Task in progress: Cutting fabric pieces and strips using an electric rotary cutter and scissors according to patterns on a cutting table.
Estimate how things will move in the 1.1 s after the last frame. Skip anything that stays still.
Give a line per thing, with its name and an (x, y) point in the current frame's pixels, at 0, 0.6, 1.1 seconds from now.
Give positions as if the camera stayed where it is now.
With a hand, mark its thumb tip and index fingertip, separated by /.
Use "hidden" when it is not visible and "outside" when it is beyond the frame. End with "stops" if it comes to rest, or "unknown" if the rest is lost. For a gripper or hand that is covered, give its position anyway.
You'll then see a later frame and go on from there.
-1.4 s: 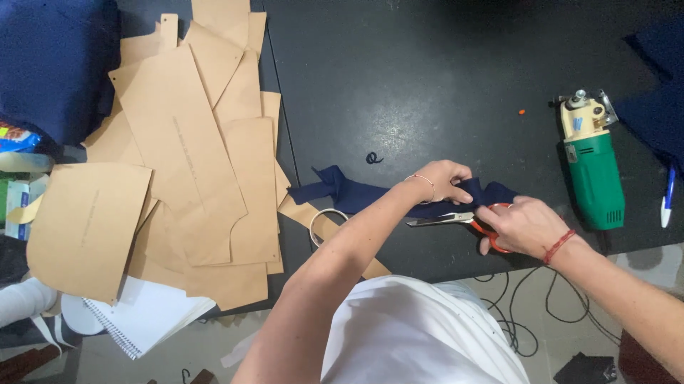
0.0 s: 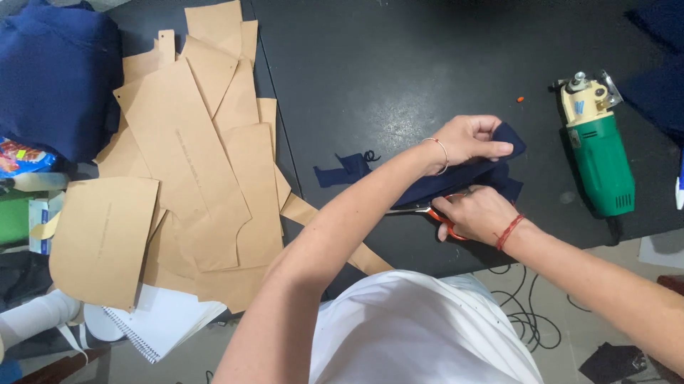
red-handled scissors: (430, 211) (406, 214) (454, 216)
navy fabric strip: (454, 176) (468, 174) (405, 100)
left hand: (511, 150)/(506, 143) (534, 142)/(530, 134) (373, 164)/(374, 148)
right hand: (439, 238)/(442, 206) (413, 247)/(419, 209) (458, 251)/(464, 221)

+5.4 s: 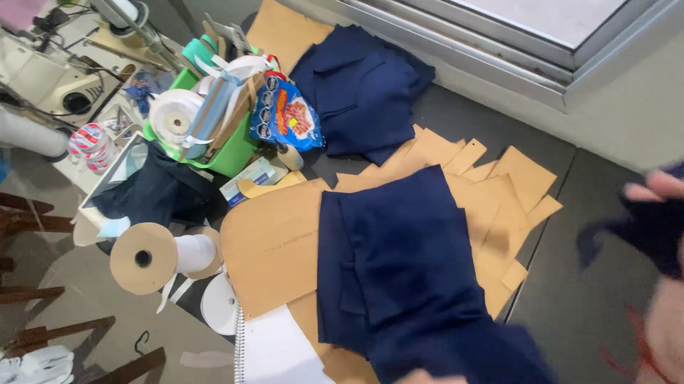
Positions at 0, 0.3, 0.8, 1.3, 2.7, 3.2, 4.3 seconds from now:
navy fabric strip: (647, 222) (446, 234) hidden hidden hidden hidden hidden
folded bundle of navy fabric pieces: (411, 272) (392, 274) (407, 260) (409, 248) (444, 167) (444, 167) hidden
left hand: outside/(448, 375) (449, 370)/(438, 364) (393, 274)/(365, 229) (412, 317)/(426, 268) outside outside outside
right hand: (648, 214)/(637, 182) (452, 349)/(447, 327) (501, 316)/(498, 311) (475, 317)/(444, 307) outside outside outside

